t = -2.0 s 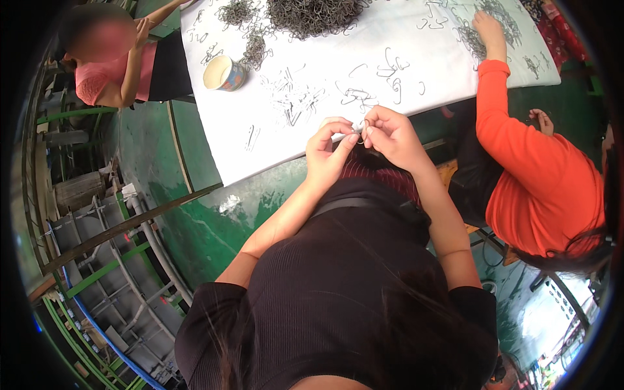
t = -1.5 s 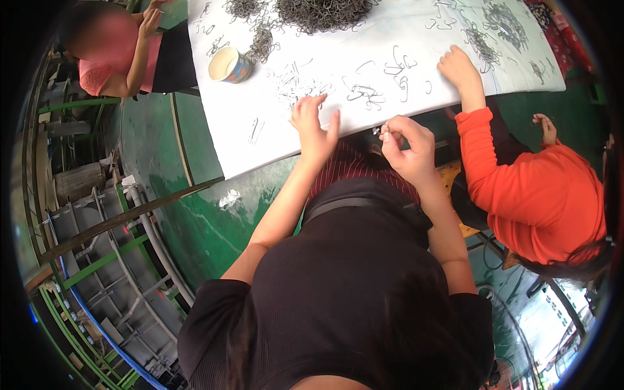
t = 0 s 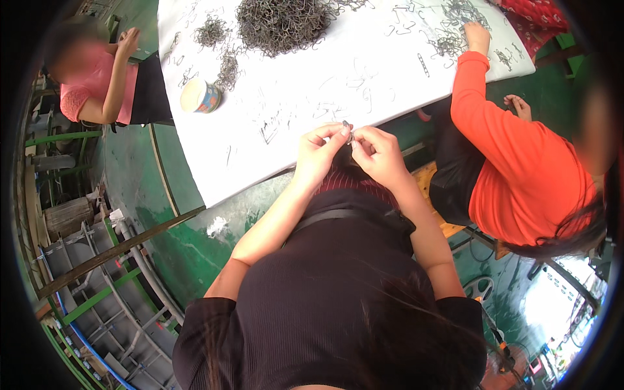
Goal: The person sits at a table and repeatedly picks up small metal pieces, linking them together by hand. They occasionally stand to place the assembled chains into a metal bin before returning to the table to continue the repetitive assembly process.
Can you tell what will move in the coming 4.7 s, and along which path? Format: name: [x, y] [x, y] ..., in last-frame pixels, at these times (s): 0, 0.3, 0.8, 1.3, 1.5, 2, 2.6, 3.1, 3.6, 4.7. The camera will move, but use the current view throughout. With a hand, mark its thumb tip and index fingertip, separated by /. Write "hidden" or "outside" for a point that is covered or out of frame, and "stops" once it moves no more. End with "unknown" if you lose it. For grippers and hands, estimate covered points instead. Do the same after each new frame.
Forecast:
linked metal chain: [349, 140] [345, 143] [341, 138] [335, 136] [341, 143] [345, 151] [366, 183] [369, 183] [367, 179] [346, 162]
bent wire hook: hidden hidden hidden hidden hidden hidden hidden hidden [346, 98] [353, 165]
left hand: [346, 132]/[350, 131] [341, 134]/[347, 132] [339, 137]/[342, 132] [333, 140]/[334, 135] [338, 148]/[339, 141] [337, 158]/[341, 150] [356, 190]/[363, 183] [360, 189]/[365, 183] [357, 184]/[363, 178] [341, 169]/[344, 160]
right hand: [355, 145]/[358, 141] [351, 144]/[355, 141] [346, 143]/[351, 141] [350, 136]/[351, 127] [370, 103]/[372, 93] [349, 80]/[349, 73] [328, 92]/[326, 88] [341, 102]/[341, 103] [351, 97]/[351, 93] [353, 153]/[352, 156]

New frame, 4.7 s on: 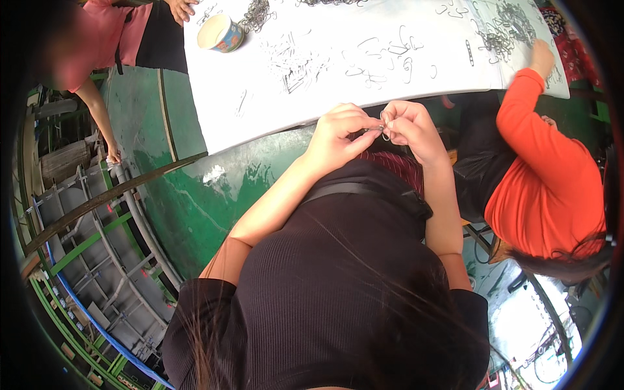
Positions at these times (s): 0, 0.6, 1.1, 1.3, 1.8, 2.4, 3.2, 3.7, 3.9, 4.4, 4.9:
linked metal chain: [379, 129] [374, 120] [388, 119] [380, 116] [384, 118] [393, 111] [351, 95] [363, 102] [363, 106] [371, 115] [367, 123]
flat metal link plate: hidden hidden hidden hidden [316, 56] [395, 93] hidden hidden hidden hidden hidden
left hand: [372, 135]/[378, 126] [360, 120]/[356, 95] [321, 77]/[314, 67] [319, 74]/[315, 69] [321, 64]/[323, 66] [394, 100]/[394, 99] [350, 99]/[350, 97] [359, 104]/[360, 103] [361, 109]/[362, 106] [367, 118]/[369, 115] [364, 127]/[366, 123]
right hand: [388, 121]/[387, 124] [392, 127]/[397, 126] [394, 123]/[399, 122] [395, 123]/[398, 122] [388, 124]/[394, 123] [392, 117]/[399, 115] [371, 74]/[375, 72] [392, 66]/[394, 61] [405, 66]/[405, 59] [419, 60]/[421, 49] [408, 29]/[408, 13]

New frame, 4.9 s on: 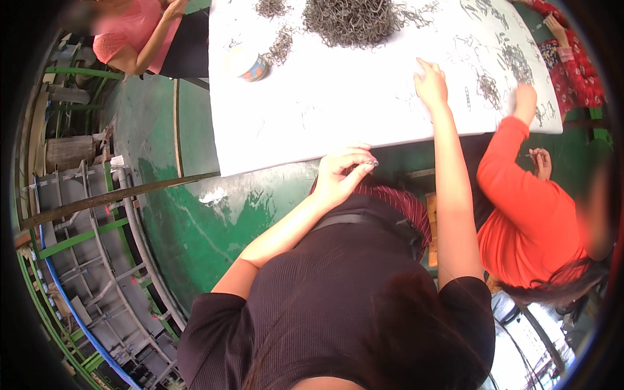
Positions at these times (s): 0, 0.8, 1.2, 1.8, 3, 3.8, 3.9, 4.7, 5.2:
linked metal chain: [373, 163] [370, 165] [371, 159] [374, 149] [370, 155] [371, 156] [374, 155] [376, 139] [380, 146]
bent wire hook: hidden hidden [410, 77] [379, 151] hidden hidden hidden hidden hidden
bent wire hook: hidden hidden hidden hidden hidden hidden [393, 82] [382, 131] hidden
left hand: [371, 166]/[373, 163] [366, 168]/[367, 165] [369, 163]/[370, 161] [369, 152]/[368, 149] [361, 138]/[369, 133] [368, 157]/[372, 155] [367, 157]/[372, 155] [371, 141]/[374, 139] [370, 150]/[372, 131]
right hand: [416, 76]/[417, 61] [396, 74]/[392, 71] [406, 85]/[407, 84] [386, 151]/[384, 149] [376, 161]/[378, 157] [406, 91]/[403, 85] [398, 84]/[396, 82] [386, 130]/[385, 132] [387, 150]/[391, 146]

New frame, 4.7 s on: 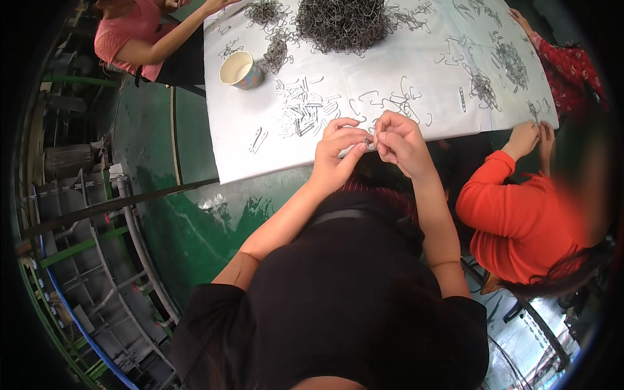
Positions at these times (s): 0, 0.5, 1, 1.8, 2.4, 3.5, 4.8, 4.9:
linked metal chain: [371, 144] [374, 151] [381, 155] [381, 149] [358, 162] [379, 167] [360, 176] [360, 176]
flat metal link plate: hidden hidden [331, 95] [375, 147] hidden hidden hidden hidden
left hand: [365, 146]/[368, 144] [365, 154]/[366, 136] [331, 98]/[328, 97] [374, 146]/[376, 143] [355, 169]/[353, 169] [376, 170]/[375, 168] [357, 179]/[356, 177] [359, 179]/[356, 177]
right hand: [379, 135]/[379, 137] [382, 154]/[385, 150] [388, 158]/[391, 155] [378, 158]/[382, 154] [407, 57]/[410, 49] [396, 86]/[402, 69] [412, 75]/[413, 75] [412, 74]/[413, 76]

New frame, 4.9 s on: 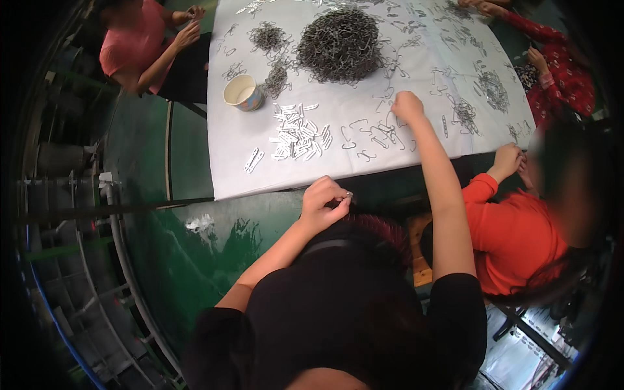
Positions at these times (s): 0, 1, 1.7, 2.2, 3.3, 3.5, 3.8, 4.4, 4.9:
linked metal chain: [349, 196] [357, 186] [362, 180] [358, 186] [373, 169] [372, 163] [371, 156] [346, 190] [354, 187]
bent wire hook: [393, 105] [360, 186] hidden hidden hidden hidden hidden hidden hidden
flat metal link plate: hidden hidden [325, 141] [334, 132] hidden hidden hidden hidden hidden
left hand: [347, 199]/[345, 197] [352, 190]/[352, 187] [331, 143]/[327, 135] [331, 131]/[333, 132] [366, 155]/[369, 152] [361, 152]/[366, 147] [363, 143]/[365, 138] [339, 192]/[339, 189] [344, 187]/[345, 183]
right hand: [398, 105]/[399, 106] [362, 179]/[366, 181] [368, 182]/[372, 180] [369, 184]/[371, 181] [286, 236]/[266, 232] [276, 242]/[257, 242] [276, 245]/[282, 242] [390, 94]/[394, 93] [386, 94]/[389, 90]

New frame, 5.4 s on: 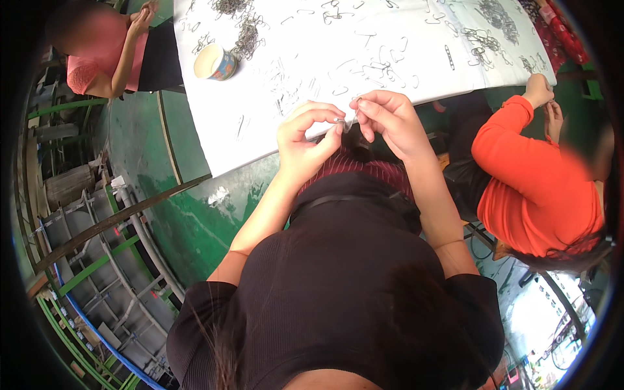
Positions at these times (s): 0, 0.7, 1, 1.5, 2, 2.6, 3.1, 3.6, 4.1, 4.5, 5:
linked metal chain: [342, 125] [351, 127] [367, 119] [375, 124] [361, 117] [363, 121] [337, 124] [345, 121] [346, 122] [346, 131] [342, 132]
flat metal link plate: hidden hidden hidden [311, 85] [358, 99] hidden hidden hidden hidden hidden hidden
bent wire hook: hidden hidden hidden hidden hidden hidden [381, 59] [387, 85] [382, 82] [411, 61] hidden
left hand: [337, 127]/[337, 122] [344, 132]/[344, 126] [320, 93]/[316, 82] [309, 82]/[307, 82] [358, 102]/[355, 95] [352, 124]/[352, 115] [336, 128]/[333, 120] [342, 129]/[341, 121] [346, 127]/[342, 121] [344, 136]/[343, 130] [342, 136]/[341, 130]
right hand: [363, 103]/[353, 108] [360, 114]/[358, 116] [391, 121]/[389, 116] [386, 127]/[389, 121] [369, 119]/[374, 119] [371, 124]/[380, 98] [383, 60]/[385, 59] [386, 89]/[383, 92] [378, 89]/[377, 93] [408, 63]/[409, 59] [396, 36]/[399, 37]

